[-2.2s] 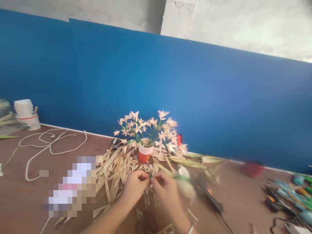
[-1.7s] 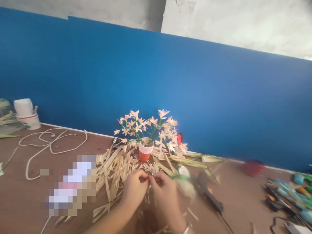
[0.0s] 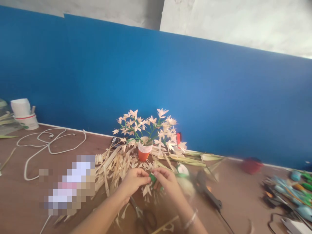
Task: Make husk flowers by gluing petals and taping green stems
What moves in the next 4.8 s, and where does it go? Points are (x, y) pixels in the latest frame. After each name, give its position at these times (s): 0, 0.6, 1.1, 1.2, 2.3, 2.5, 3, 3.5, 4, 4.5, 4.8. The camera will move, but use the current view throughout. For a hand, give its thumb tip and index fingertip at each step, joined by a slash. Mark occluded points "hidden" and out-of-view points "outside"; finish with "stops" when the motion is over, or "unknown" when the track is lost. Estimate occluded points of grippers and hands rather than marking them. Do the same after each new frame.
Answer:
green floral tape: (154, 178) (155, 182) (150, 176) (150, 176) (160, 177) (159, 170) (159, 171) (156, 169) stops
husk flower sprig with green stem: (147, 189) (148, 192) (146, 186) (145, 186) (142, 173) (139, 168) (137, 166) (143, 173) (144, 174) (146, 179) (148, 177)
dark-handled scissors: (144, 216) (144, 216) (144, 216) (144, 216) (137, 208) (147, 202) (155, 194) (154, 183) (154, 185) (157, 182) (157, 179)
left hand: (152, 179)/(149, 180) (154, 179)/(151, 184) (151, 173)/(147, 178) (151, 173)/(147, 178) (146, 167)/(145, 165) (142, 163)/(141, 160) (140, 162)/(141, 158) (145, 168)/(147, 162) (146, 169)/(147, 164) (148, 168)/(148, 169) (146, 168)/(145, 169)
right hand: (153, 171)/(151, 173) (151, 173)/(151, 177) (152, 174)/(149, 172) (152, 175)/(150, 172) (135, 205)/(136, 196) (149, 208)/(147, 202) (156, 210)/(151, 196) (152, 196)/(150, 184) (150, 193)/(149, 181) (151, 191)/(149, 180) (153, 188)/(150, 178)

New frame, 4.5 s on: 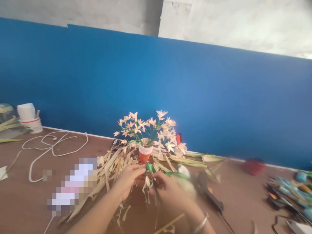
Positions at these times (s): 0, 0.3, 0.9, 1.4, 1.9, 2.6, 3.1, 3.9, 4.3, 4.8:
green floral tape: (154, 170) (155, 170) (157, 169) (158, 170) (157, 169) (157, 169) (158, 170) (157, 170) (155, 170) (163, 180)
dark-handled scissors: (156, 183) (156, 180) (157, 178) (157, 179) (157, 178) (158, 179) (158, 180) (158, 180) (158, 180) (154, 196)
right hand: (152, 192)/(150, 181) (154, 190)/(150, 179) (158, 186)/(150, 173) (155, 185)/(147, 173) (156, 184)/(147, 174) (157, 188)/(150, 176) (157, 185)/(148, 180) (159, 185)/(151, 182) (159, 184)/(153, 184) (161, 205)/(158, 203)

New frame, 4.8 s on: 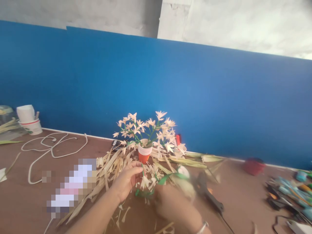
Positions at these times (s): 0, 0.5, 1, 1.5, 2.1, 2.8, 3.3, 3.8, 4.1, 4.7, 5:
husk flower sprig with green stem: (145, 180) (141, 182) (141, 183) (152, 180) (147, 174) (143, 162) (150, 169) (154, 170) stops
dark-handled scissors: (154, 197) (145, 205) (147, 211) stops
left hand: (144, 169)/(143, 167) (149, 170)/(148, 173) (152, 171)/(150, 177) (155, 179)/(152, 184) (145, 166)/(147, 163) (152, 171)/(152, 174) (155, 179)/(152, 183) (156, 181)/(156, 184) (157, 180)/(156, 185) (156, 180)/(154, 186) (156, 182)/(156, 188)
right hand: (161, 206)/(158, 204) (151, 217)/(146, 200) (149, 194)/(146, 195) (155, 175)/(156, 180) (160, 170)/(159, 172) (151, 176)/(151, 183) (153, 173)/(152, 172) (153, 176)/(155, 178) (152, 176)/(156, 179) (152, 175)/(156, 179) (154, 176)/(156, 181)

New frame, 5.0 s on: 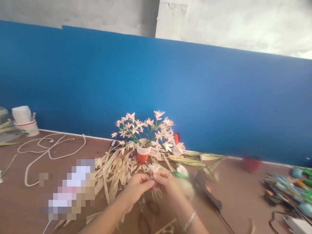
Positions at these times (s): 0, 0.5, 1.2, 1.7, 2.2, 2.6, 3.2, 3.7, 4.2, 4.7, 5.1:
husk flower sprig with green stem: (153, 171) (155, 169) (154, 169) (153, 169) (153, 169) (153, 169) (151, 171) (149, 171) (155, 179) (161, 192) (153, 174)
left hand: (155, 181)/(155, 187) (153, 177)/(154, 185) (153, 180)/(154, 187) (154, 178)/(153, 186) (154, 181)/(154, 188) (156, 181)/(154, 188) (149, 177)/(150, 182) (148, 176)/(150, 180) (152, 183)/(153, 187) (155, 195)/(157, 198) (148, 178)/(150, 181)
right hand: (153, 176)/(154, 181) (151, 174)/(153, 177) (150, 174)/(155, 179) (149, 176)/(151, 180) (149, 176)/(152, 181) (149, 177)/(153, 181) (154, 172)/(155, 176) (154, 171)/(154, 177) (159, 173)/(157, 175) (158, 182)/(159, 185) (162, 165)/(159, 174)

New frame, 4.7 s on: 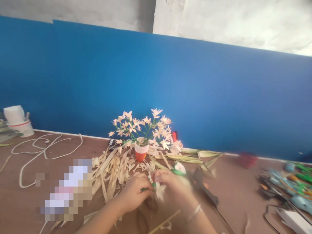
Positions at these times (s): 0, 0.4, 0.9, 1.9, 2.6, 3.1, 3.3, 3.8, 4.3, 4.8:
husk flower sprig with green stem: (159, 190) (150, 173) (148, 171) (145, 167) (153, 167) stops
left hand: (153, 193)/(155, 196) (146, 176)/(148, 179) (143, 173)/(145, 177) (146, 172)/(146, 178) (149, 176)/(151, 173) (150, 176)/(150, 182) (151, 178)/(150, 185) stops
right hand: (155, 180)/(157, 183) (159, 163)/(157, 172) (148, 176)/(147, 182) (148, 173)/(148, 172) (152, 170)/(153, 173) (149, 173)/(150, 176) (149, 173)/(150, 178) (148, 173)/(149, 177) (148, 174)/(152, 177) (147, 175)/(151, 179)

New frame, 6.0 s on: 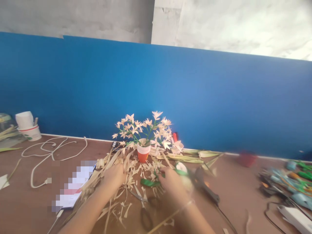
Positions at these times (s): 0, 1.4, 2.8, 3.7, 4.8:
green floral tape: (152, 183) (165, 181) (160, 159) (168, 161) (159, 172)
small pale husk flower: hidden (144, 154) (137, 149) (146, 154) (148, 153)
left hand: (123, 173)/(124, 176) (144, 164)/(146, 162) (144, 163)/(144, 164) (156, 175)/(155, 179) (154, 173)/(153, 177)
right hand: (161, 175)/(159, 177) (172, 175)/(166, 176) (190, 164)/(184, 155) (193, 159)/(188, 150) (166, 171)/(158, 169)

